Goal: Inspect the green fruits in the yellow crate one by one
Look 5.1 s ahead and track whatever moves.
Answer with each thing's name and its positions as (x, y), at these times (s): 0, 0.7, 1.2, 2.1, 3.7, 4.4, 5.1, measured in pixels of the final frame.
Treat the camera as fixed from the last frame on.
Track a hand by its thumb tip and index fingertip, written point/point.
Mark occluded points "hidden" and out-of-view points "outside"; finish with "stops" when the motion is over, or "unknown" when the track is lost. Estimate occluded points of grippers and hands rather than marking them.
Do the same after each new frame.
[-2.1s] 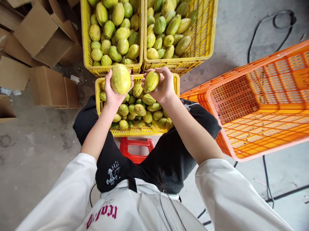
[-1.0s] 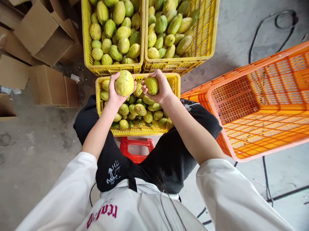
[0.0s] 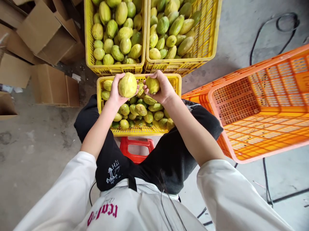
large yellow-green papaya: (127, 85) (121, 76) (130, 90) (126, 75) hidden (126, 84) (126, 76)
small olive-green papaya: (153, 85) (153, 74) (150, 87) (155, 76) (153, 68) (154, 77) (157, 72)
left hand: (121, 71)/(132, 69) (108, 66)/(121, 55) (128, 78)/(130, 81) (114, 67)/(126, 60) unknown
right hand: (148, 75)/(148, 75) (160, 62)/(153, 62) (144, 74)/(146, 77) (157, 64)/(154, 66) (160, 57)/(153, 60) (155, 62)/(155, 68) (160, 59)/(158, 62)

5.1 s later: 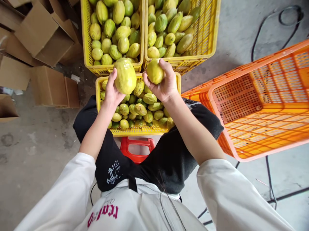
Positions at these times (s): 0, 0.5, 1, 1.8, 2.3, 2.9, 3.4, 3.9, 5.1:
large yellow-green papaya: (125, 76) (128, 87) (128, 86) (128, 83) (129, 87) (121, 77) (129, 85) hidden (128, 87)
small olive-green papaya: (155, 71) (145, 81) (145, 83) (152, 77) (148, 86) (153, 74) (148, 88) (148, 79) (143, 88)
left hand: (115, 68)/(122, 66) (126, 73)/(133, 74) (121, 71)/(131, 74) (118, 70)/(130, 67) (127, 71)/(133, 74) (107, 67)/(124, 60) (123, 73)/(133, 73) unknown
right hand: (158, 58)/(157, 61) (148, 69)/(147, 71) (147, 68)/(147, 72) (152, 63)/(152, 67) (141, 75)/(146, 78) (154, 61)/(149, 64) (140, 76)/(144, 78) (150, 63)/(150, 68) (140, 78)/(142, 79)

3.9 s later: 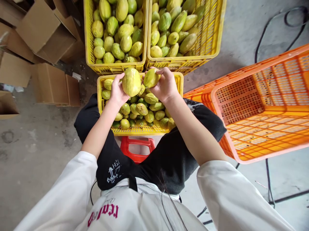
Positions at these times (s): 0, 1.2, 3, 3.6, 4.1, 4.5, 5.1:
large yellow-green papaya: hidden (130, 86) (131, 78) (132, 85) (131, 89) (134, 81) (132, 85)
small olive-green papaya: (151, 78) (146, 88) (152, 79) (153, 86) (151, 88) (154, 76) (149, 85)
right hand: (154, 62)/(154, 68) (143, 77)/(144, 79) (154, 63)/(151, 70) (143, 78)/(152, 75) (140, 78)/(149, 79) (157, 61)/(153, 69) (141, 74)/(146, 78)

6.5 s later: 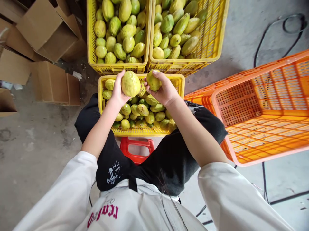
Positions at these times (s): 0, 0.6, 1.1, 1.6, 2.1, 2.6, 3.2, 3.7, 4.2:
large yellow-green papaya: (130, 84) (130, 87) (125, 72) (118, 52) (120, 58) stops
small olive-green papaya: (154, 80) (174, 55) (195, 30) stops
left hand: (129, 68)/(136, 74) (128, 75)/(131, 81) unknown

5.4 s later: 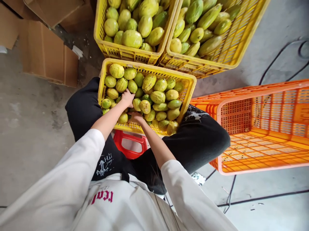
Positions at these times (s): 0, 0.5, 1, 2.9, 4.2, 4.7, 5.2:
ridged yellow papaya: hidden (137, 93) (143, 65) hidden (143, 71) (147, 85) (151, 77)
small dark green papaya: hidden (144, 111) (164, 80) (177, 65) (161, 86) stops
left hand: (132, 110)/(133, 94) (146, 89)/(142, 84) (151, 57)/(146, 55) unknown
right hand: (128, 123)/(127, 116) (139, 114)/(135, 108) (172, 61)/(154, 78) (193, 55)/(183, 54) (164, 69)/(160, 70) unknown

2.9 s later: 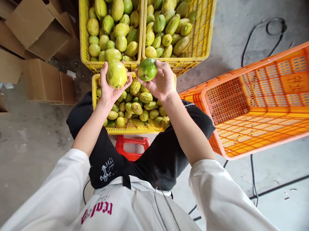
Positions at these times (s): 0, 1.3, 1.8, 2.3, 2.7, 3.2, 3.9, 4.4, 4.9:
ridged yellow papaya: hidden (124, 80) (130, 90) (131, 83) (118, 75) (127, 82) (128, 83) (129, 89) (129, 86)
small dark green papaya: (147, 70) (140, 89) (142, 90) (144, 91) (144, 81) (145, 81) (147, 80) (144, 86) (143, 88)
right hand: (156, 60)/(148, 62) (137, 75)/(137, 76) unknown

